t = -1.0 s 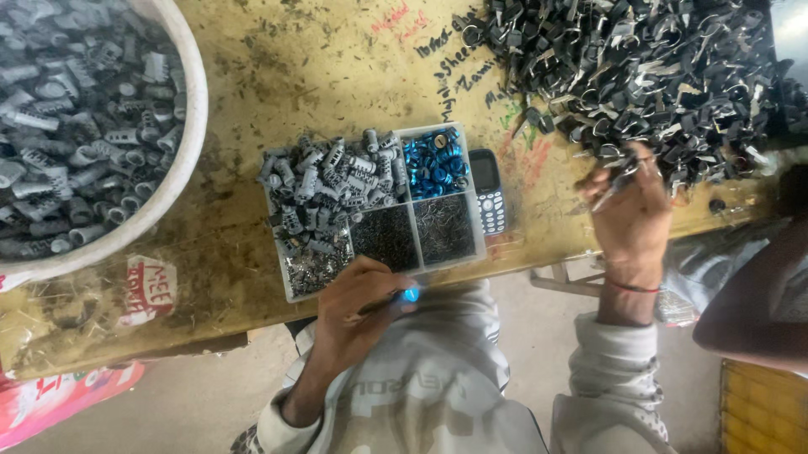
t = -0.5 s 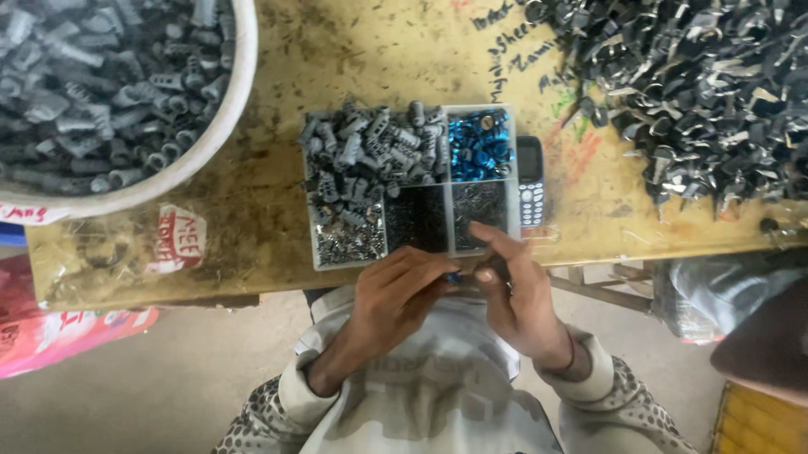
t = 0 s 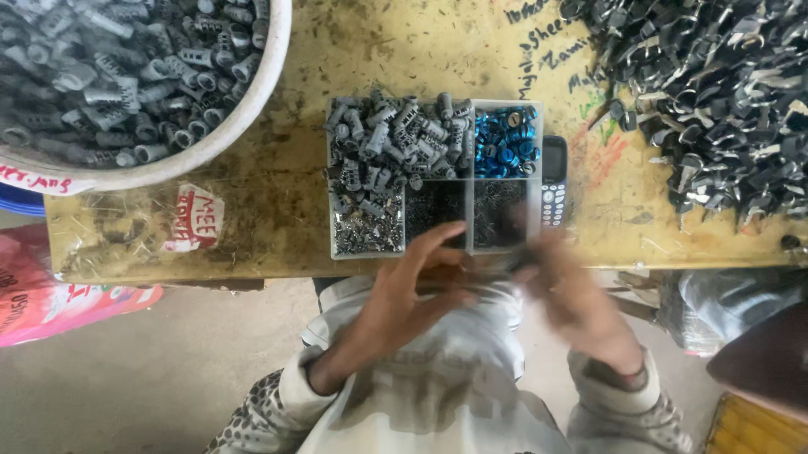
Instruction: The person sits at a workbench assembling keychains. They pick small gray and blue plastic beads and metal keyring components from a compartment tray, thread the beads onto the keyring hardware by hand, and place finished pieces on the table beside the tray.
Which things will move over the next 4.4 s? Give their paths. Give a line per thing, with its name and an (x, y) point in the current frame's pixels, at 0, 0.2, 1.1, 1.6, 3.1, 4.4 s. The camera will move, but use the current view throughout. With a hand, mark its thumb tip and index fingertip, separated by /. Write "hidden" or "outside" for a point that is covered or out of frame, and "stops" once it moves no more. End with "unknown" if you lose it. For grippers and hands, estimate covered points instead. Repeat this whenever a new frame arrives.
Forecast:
gray lock cylinder with blue cap: (492, 265) (607, 163) (597, 173) stops
black-headed key: (521, 261) (602, 181) (610, 206) stops
small silver metal piece: hidden hidden hidden (437, 246) (447, 254) (459, 276)
left hand: (462, 290)/(457, 237) (405, 245)/(404, 234) (383, 238)/(380, 231) (425, 251)/(428, 235) (439, 256)/(444, 245) (449, 279)/(454, 269)
right hand: (532, 293)/(525, 245) (604, 205)/(625, 178) (438, 231)/(440, 218) (452, 235)/(439, 242) (473, 240)/(466, 229) (470, 284)/(472, 274)

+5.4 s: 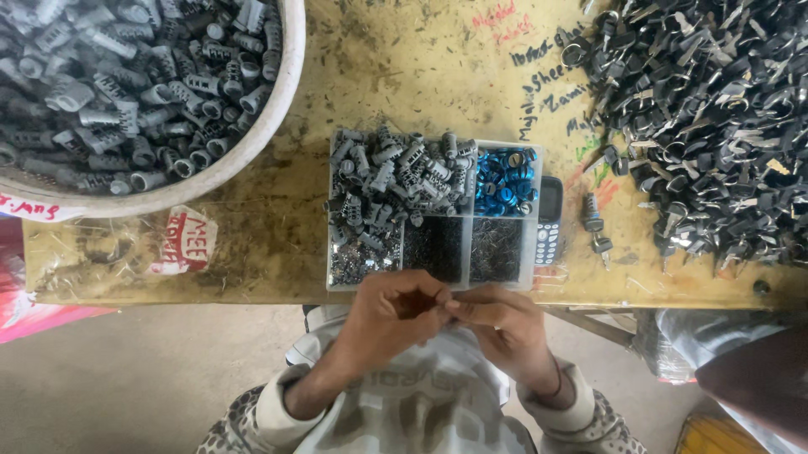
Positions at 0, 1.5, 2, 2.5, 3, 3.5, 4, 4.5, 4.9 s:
small silver metal piece: (446, 303) (453, 293) (449, 294) (400, 293) (341, 285) (362, 283) (369, 283) (374, 286) (384, 291)
blue metal cap: hidden hidden (530, 201) (503, 266) hidden hidden hidden (392, 251) hidden
left hand: (444, 313)/(447, 308) (445, 297)/(448, 296) (440, 298)/(444, 294) (398, 292)/(400, 287) (336, 284)/(341, 280) (357, 279)/(361, 279) (364, 285)/(366, 282) (370, 286)/(372, 282) (383, 292)/(384, 286)
right hand: (455, 316)/(455, 305) (530, 171)/(532, 162) (543, 202)/(540, 185) (515, 268)/(507, 249) (430, 253)/(423, 239) (389, 266)/(386, 244) (396, 261)/(397, 246) (404, 263)/(385, 240) (461, 236)/(465, 221)

